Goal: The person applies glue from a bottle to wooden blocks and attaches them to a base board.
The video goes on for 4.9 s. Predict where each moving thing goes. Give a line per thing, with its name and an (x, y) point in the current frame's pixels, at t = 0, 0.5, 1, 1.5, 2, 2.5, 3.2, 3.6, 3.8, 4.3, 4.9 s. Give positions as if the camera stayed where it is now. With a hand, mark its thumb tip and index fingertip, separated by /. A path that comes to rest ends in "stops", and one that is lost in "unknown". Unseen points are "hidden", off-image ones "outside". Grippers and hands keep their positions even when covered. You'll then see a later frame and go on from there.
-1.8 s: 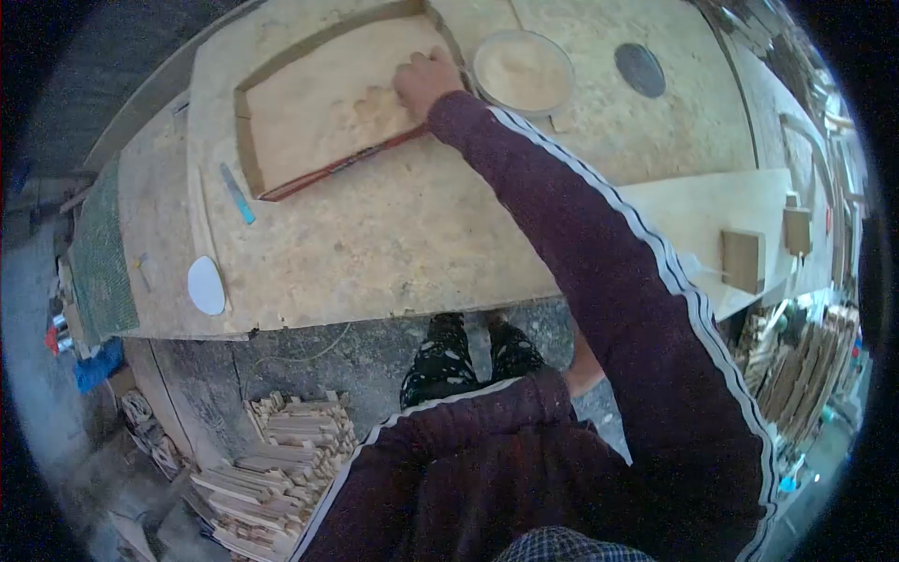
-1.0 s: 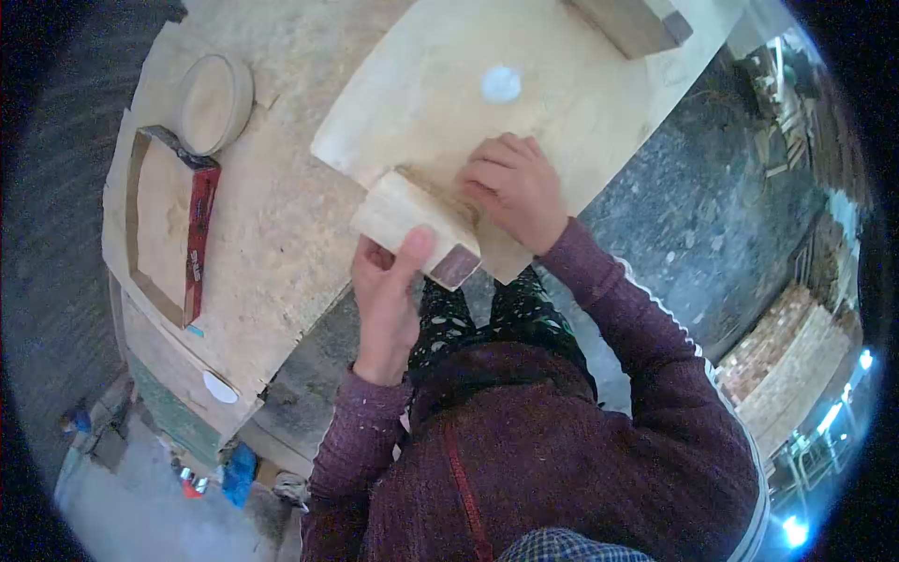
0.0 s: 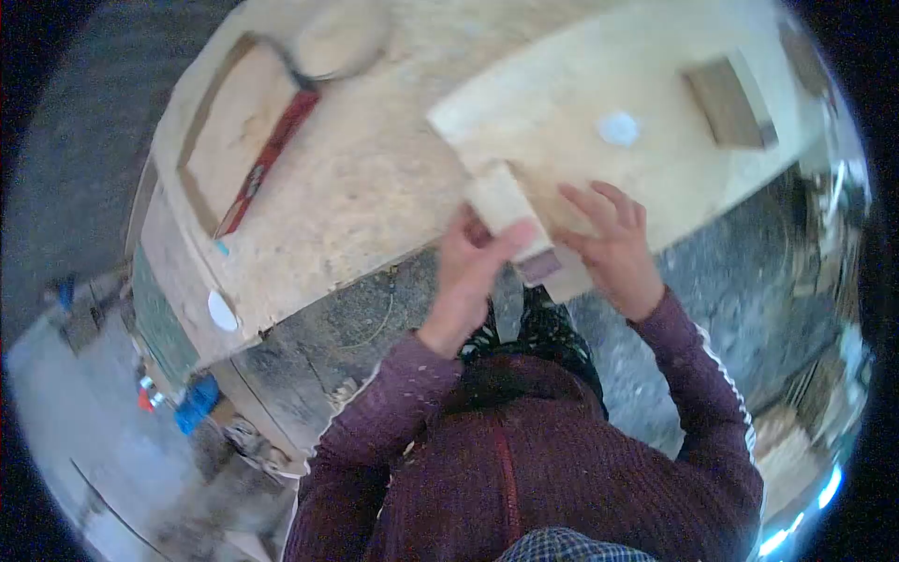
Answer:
plywood board with attached wooden blocks: (625, 133) (582, 57) (642, 134) (652, 169) (651, 174) (653, 171) (662, 167) stops
small white glue bottle with nozzle: (618, 129) (618, 129) (618, 129) (618, 129) (618, 129) (618, 129) (631, 216) (603, 234) stops
left hand: (526, 227)/(500, 195) (523, 240)/(480, 200) (531, 225)/(504, 190) (522, 221)/(503, 202) (525, 221)/(503, 200) stops
right hand: (589, 240)/(562, 214) (262, 106)/(261, 105) (493, 136)/(503, 125) (576, 249)/(567, 227) (595, 269)/(577, 232) (638, 231)/(640, 190) (620, 234)/(643, 205) (594, 247)/(614, 230) stops

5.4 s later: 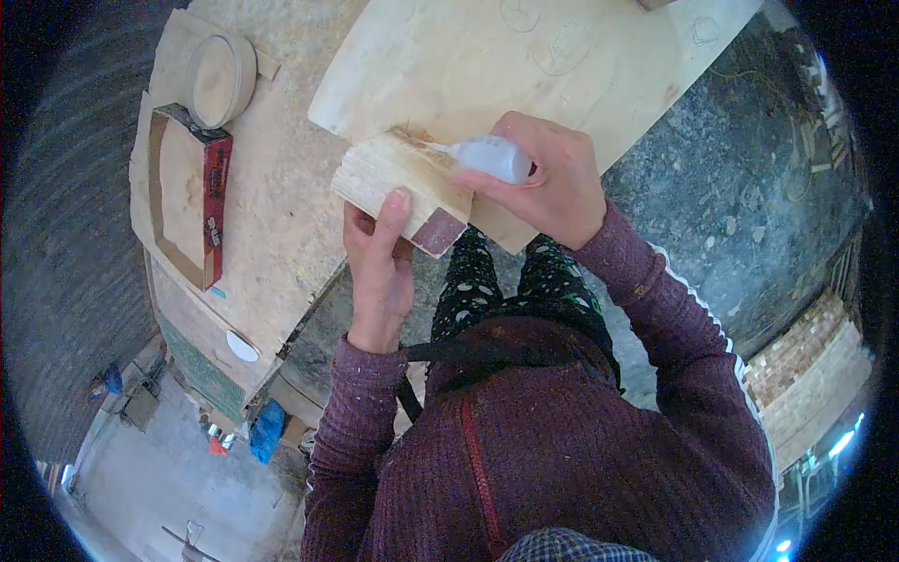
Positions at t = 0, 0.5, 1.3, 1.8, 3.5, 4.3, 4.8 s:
plywood board with attached wooden blocks: (531, 60) (532, 63) (528, 70) (527, 69) (463, 44) (557, 53) (524, 34)
small white glue bottle with nozzle: (490, 157) (514, 181) (543, 210) (553, 215) hidden (478, 224) (467, 243)
right hand: (464, 181)/(508, 155) (494, 198)/(525, 173) (520, 231)/(560, 208) (534, 237)/(564, 214) unknown

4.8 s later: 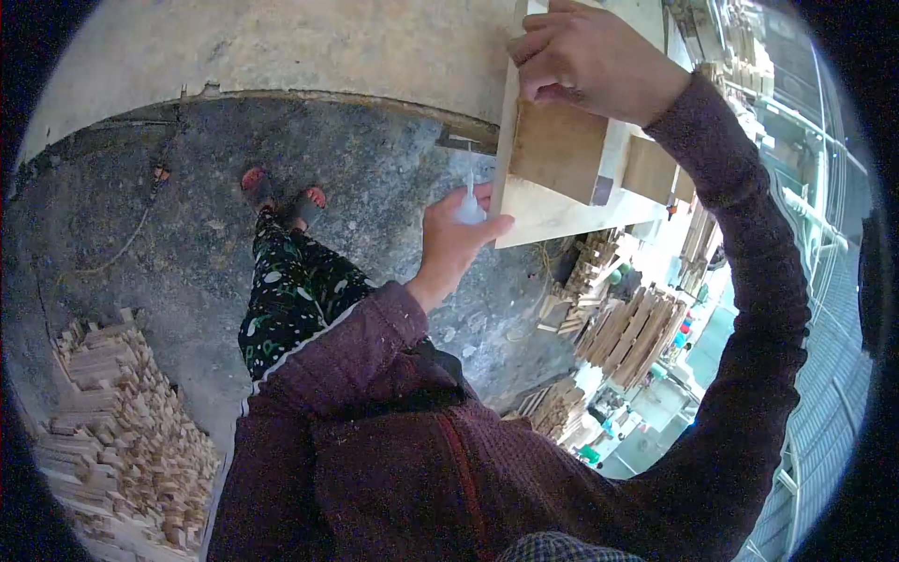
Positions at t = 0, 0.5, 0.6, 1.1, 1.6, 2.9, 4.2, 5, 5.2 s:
plywood board with attached wooden blocks: (618, 162) (629, 185) (631, 185) (590, 194) (615, 163) (754, 172) (744, 157) (631, 103) (627, 89)
small white glue bottle with nozzle: (469, 209) (488, 211) (492, 211) (488, 208) (525, 197) (731, 153) (728, 155) (684, 125) (631, 126)
left hand: (512, 223)/(496, 188) (530, 228)/(517, 192) (529, 231)/(516, 194) (527, 225)/(516, 191) (577, 222)/(560, 184) (773, 207)/(749, 150) (770, 219)/(754, 163) (697, 156)/(644, 88) (652, 143)/(597, 95)
right hand: (548, 94)/(556, 86) (550, 81)/(559, 75) (556, 95)/(565, 81) (580, 140)/(550, 77) unknown

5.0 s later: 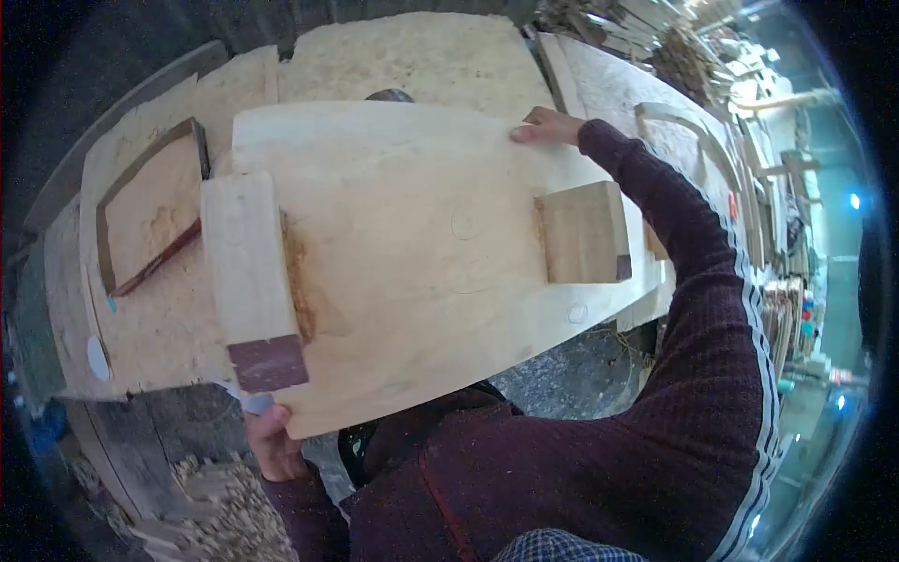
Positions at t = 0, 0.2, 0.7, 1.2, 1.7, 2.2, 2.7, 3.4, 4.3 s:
plywood board with attached wooden blocks: (442, 253) (429, 243) (363, 299) (245, 405) (227, 426) (214, 402) (202, 369) (214, 333) (162, 355)
small white glue bottle with nozzle: (253, 400) (254, 405) (173, 417) (112, 421) (70, 420) (49, 370) (45, 305) (68, 266) (69, 289)
left hand: (280, 408)/(267, 364) (263, 410)/(265, 376) (232, 434)/(235, 400) (131, 438)/(125, 410) (69, 400)/(76, 405) (54, 346)/(52, 348) (57, 283)/(55, 286) (81, 239)/(78, 250) (73, 258)/(71, 273)
right hand: (507, 136)/(518, 137) (507, 117)/(522, 144) (490, 135)/(504, 163) (458, 293)/(469, 295) (391, 392)/(379, 390) (352, 383)/(341, 394) (347, 375)/(330, 380) (349, 360)/(337, 370) (357, 218)/(359, 224)

